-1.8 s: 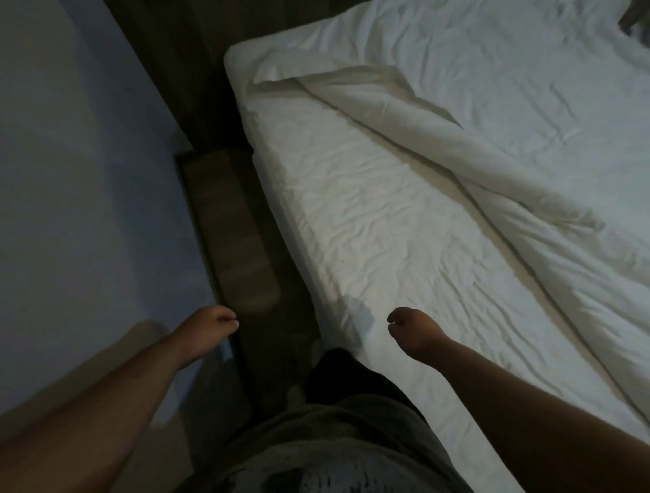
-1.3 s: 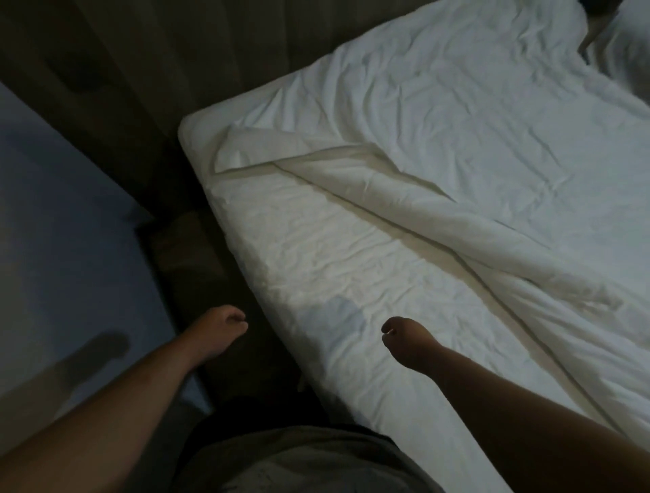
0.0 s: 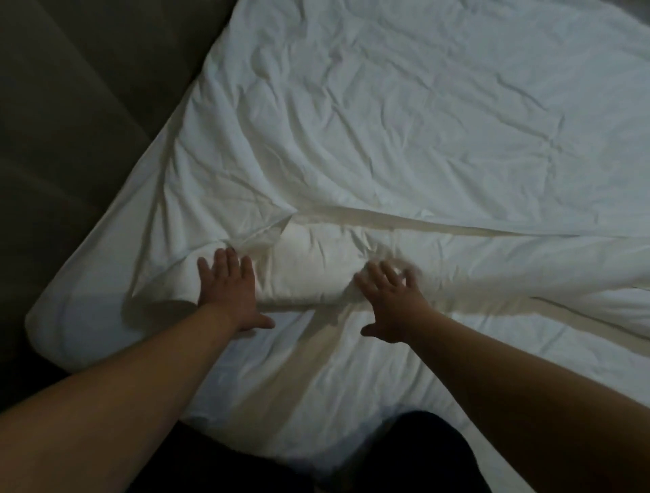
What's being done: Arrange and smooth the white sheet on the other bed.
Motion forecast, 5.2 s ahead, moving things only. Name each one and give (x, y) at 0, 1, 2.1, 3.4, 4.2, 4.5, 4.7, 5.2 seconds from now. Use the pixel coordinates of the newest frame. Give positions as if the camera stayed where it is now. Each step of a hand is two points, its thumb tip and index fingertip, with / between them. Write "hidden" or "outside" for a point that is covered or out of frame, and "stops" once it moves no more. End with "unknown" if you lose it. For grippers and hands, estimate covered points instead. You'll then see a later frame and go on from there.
white quilt: (437, 173) (385, 175) (446, 97) (440, 67) (429, 74) (428, 69) (427, 64) (422, 61)
left hand: (276, 318)/(242, 253) (120, 257)/(122, 247) (353, 91)/(352, 58) (370, 96)/(356, 81) (364, 107)/(357, 85) (366, 104)/(361, 82) (370, 82)/(363, 75) outside
right hand: (360, 325)/(358, 268) (320, 273)/(339, 234) (462, 135)/(468, 142) (438, 119)/(453, 105) (434, 124)/(450, 113) (435, 121)/(452, 109) (439, 114)/(454, 107) (424, 81)/(420, 90)

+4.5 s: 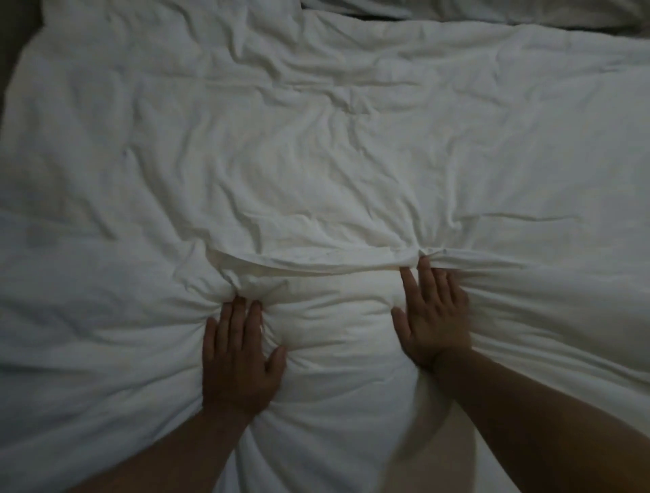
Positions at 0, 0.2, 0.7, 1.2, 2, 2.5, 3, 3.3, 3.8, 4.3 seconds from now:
white quilt: (345, 234) (344, 252) (343, 311) (324, 271) (305, 362) (332, 446) (344, 467) outside (396, 436) (445, 351)
left hand: (277, 345)/(251, 305) (263, 352)/(246, 320) outside (120, 358)/(76, 325) outside outside outside outside outside (351, 463)/(317, 381)
right hand: (396, 308)/(409, 270) (401, 309)/(413, 273) (361, 316)/(360, 329) (320, 336)/(341, 287) outside outside outside outside outside/(396, 483) (495, 425)/(491, 382)

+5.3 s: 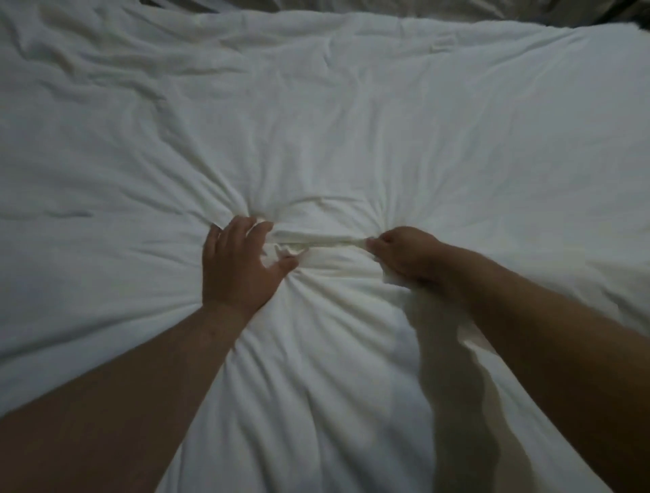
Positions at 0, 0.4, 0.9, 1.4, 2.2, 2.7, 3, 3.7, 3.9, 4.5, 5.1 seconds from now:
white quilt: (325, 224) (331, 235) (330, 222) (340, 214) (365, 187) (380, 193) (413, 213) (401, 278) stops
left hand: (297, 257)/(266, 229) (297, 265)/(263, 237) (272, 221)/(240, 194) (303, 251)/(276, 216) (297, 254)/(276, 220) (298, 246)/(279, 214) (296, 253)/(272, 231) unknown
right hand: (368, 239)/(381, 259) (427, 287)/(445, 307) (447, 188)/(463, 184) (397, 245)/(408, 217) (383, 245)/(399, 212) (383, 233)/(400, 205) (433, 323)/(428, 304) unknown

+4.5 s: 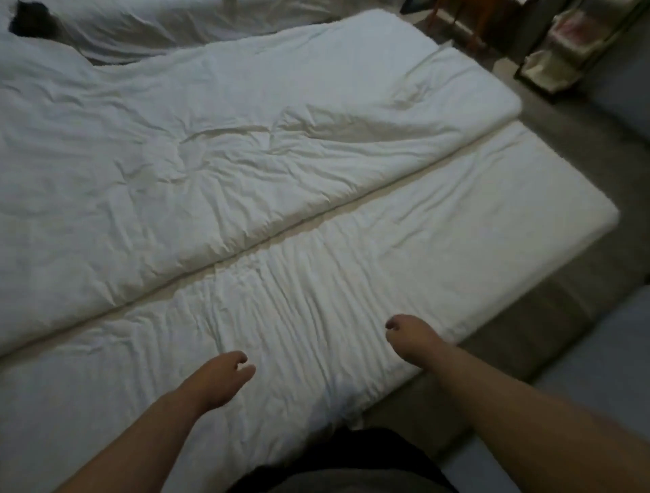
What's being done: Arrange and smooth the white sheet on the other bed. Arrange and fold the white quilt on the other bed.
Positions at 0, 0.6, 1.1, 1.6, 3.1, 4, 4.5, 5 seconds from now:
left hand: (254, 362)/(245, 356) (418, 345)/(407, 335) (544, 296)/(530, 290) (598, 237)/(582, 236) outside (597, 43)/(588, 50) (554, 38)/(544, 48) (519, 82)/(519, 94)
right hand: (389, 332)/(386, 327) (569, 427)/(558, 420) outside outside outside (615, 27)/(604, 35) (544, 16)/(533, 24) (479, 44)/(464, 43)

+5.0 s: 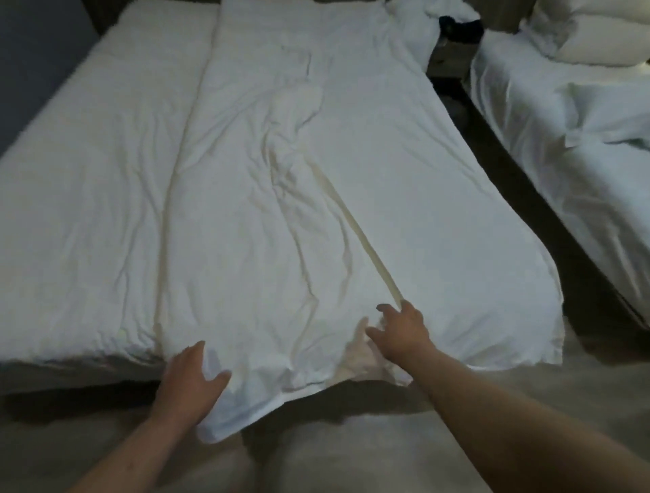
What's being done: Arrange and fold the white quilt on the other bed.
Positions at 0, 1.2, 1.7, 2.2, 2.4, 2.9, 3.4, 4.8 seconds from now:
white quilt: (330, 183) (340, 217) (331, 198) (337, 167) (337, 167) (337, 167) (337, 167) (352, 201)
left hand: (229, 369)/(201, 343) (206, 377)/(205, 376) (210, 404)/(188, 397) outside outside outside outside (531, 276)/(527, 291)
right hand: (366, 325)/(381, 301) (354, 353)/(365, 344) (375, 372)/(388, 367) outside outside outside outside (561, 293)/(547, 278)

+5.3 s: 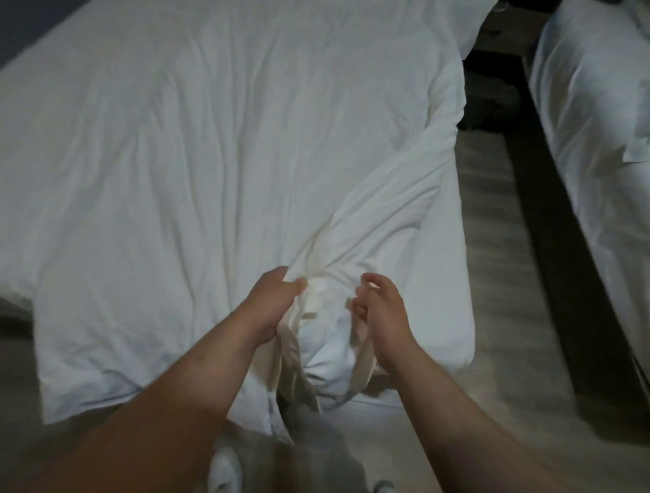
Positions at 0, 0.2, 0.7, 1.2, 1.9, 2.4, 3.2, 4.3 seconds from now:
white quilt: (284, 152) (271, 155) (243, 169) (242, 186) (235, 159) (236, 147) stops
right hand: (358, 293)/(359, 278) (266, 275)/(289, 250) (180, 305)/(182, 283) (167, 298)/(187, 262) (219, 338)/(236, 312) outside outside outside

